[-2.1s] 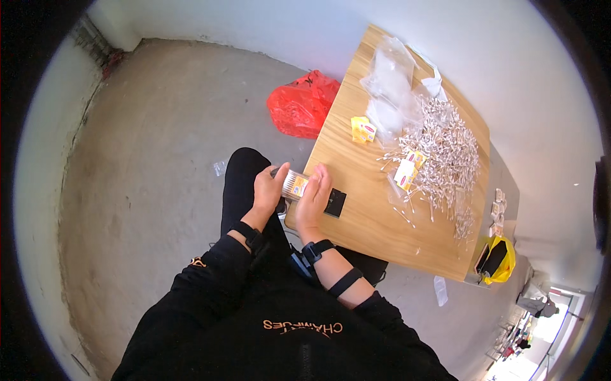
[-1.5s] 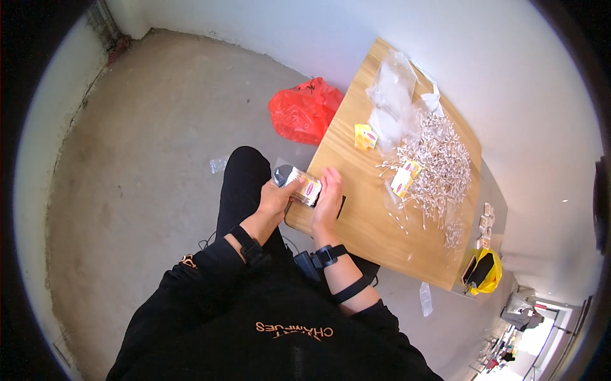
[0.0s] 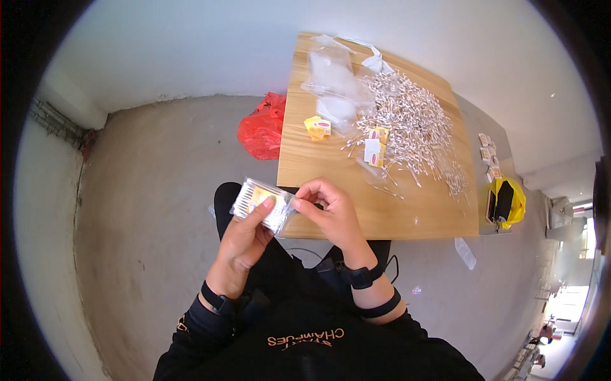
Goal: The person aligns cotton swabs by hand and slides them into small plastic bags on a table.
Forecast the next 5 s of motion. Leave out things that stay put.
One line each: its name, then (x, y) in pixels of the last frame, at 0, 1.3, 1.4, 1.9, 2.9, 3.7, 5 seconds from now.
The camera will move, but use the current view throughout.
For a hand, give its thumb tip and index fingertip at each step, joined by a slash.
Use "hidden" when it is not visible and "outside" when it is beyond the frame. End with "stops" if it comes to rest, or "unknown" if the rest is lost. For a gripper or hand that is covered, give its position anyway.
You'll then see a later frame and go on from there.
clear plastic bag of cotton swabs with yellow label: (263, 205) (325, 215) (323, 215) (323, 214) (324, 213) (321, 209) (324, 201)
left hand: (269, 199)/(275, 192) (321, 207)/(318, 205) (320, 206)/(317, 204) (311, 213)/(309, 207) (308, 212)/(304, 211) (320, 200)/(317, 203) (320, 201)/(321, 192)
right hand: (295, 203)/(298, 196) (340, 211)/(342, 200) (340, 211)/(341, 200) (335, 215)/(337, 211) (336, 216)/(341, 213) (328, 199)/(321, 202) (331, 201)/(329, 194)

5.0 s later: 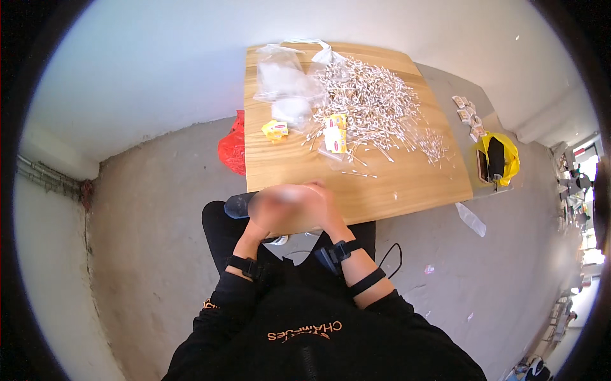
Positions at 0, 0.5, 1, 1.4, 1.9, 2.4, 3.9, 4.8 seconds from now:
clear plastic bag of cotton swabs with yellow label: (292, 195) (290, 197) (295, 193) (299, 193) (289, 195) (280, 187) hidden hidden
left hand: (287, 195)/(288, 188) (287, 199)/(287, 192) (287, 192)/(288, 187) (292, 203)/(291, 192) (288, 201)/(285, 195) (282, 198)/(267, 188) (287, 219)/(278, 193) (253, 228)/(248, 211)
right hand: (298, 193)/(295, 187) (298, 197)/(294, 192) (302, 186)/(296, 191) (312, 188)/(313, 179) (295, 198)/(294, 192) (296, 194)/(292, 187) (367, 194)/(364, 192) (354, 148)/(364, 138)

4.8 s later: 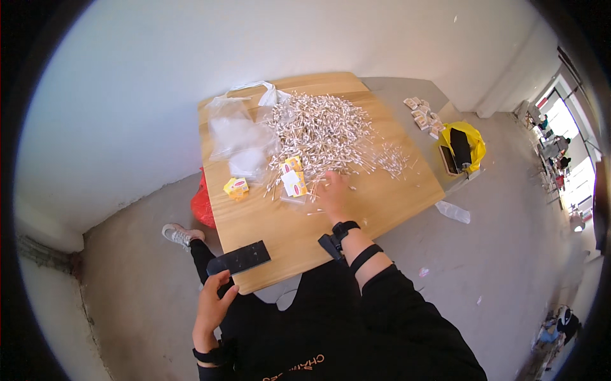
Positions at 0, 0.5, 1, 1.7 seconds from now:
small empty clear plastic bag: hidden (388, 158) (371, 143) (269, 242)
left hand: (237, 289)/(229, 273) (248, 282)/(238, 268) (275, 271)/(268, 256) (268, 258)/(261, 256)
right hand: (316, 185)/(324, 173) (375, 165)/(379, 159) (369, 154)/(370, 153) (273, 238)/(270, 235)

